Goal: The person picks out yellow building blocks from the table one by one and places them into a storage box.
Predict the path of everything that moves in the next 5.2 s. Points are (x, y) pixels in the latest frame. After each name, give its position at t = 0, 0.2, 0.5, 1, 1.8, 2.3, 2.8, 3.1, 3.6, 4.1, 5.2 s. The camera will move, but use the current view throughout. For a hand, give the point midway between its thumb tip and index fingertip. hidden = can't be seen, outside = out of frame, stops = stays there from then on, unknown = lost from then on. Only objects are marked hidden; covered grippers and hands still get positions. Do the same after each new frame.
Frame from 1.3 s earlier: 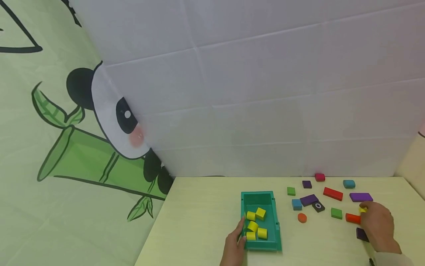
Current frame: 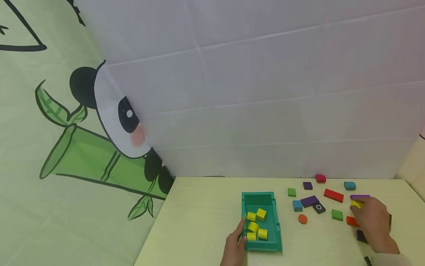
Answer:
yellow arch block: (357, 204) (349, 201) (337, 198) (320, 196) (297, 204) (282, 207) (268, 210) (264, 214) (259, 219) (258, 221) hidden
right hand: (346, 203) (339, 200) (326, 197) (309, 195) (286, 201) (271, 204) (258, 209) (252, 212) (249, 218) stops

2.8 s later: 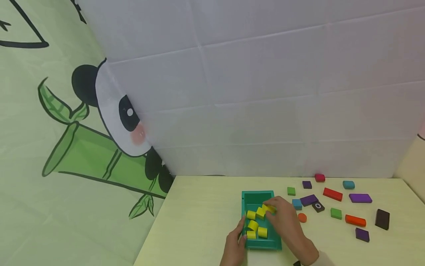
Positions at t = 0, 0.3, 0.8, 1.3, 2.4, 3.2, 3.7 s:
yellow arch block: (269, 208) (265, 212) (260, 217) (259, 220) hidden hidden hidden
right hand: (259, 207) (253, 210) (250, 216) stops

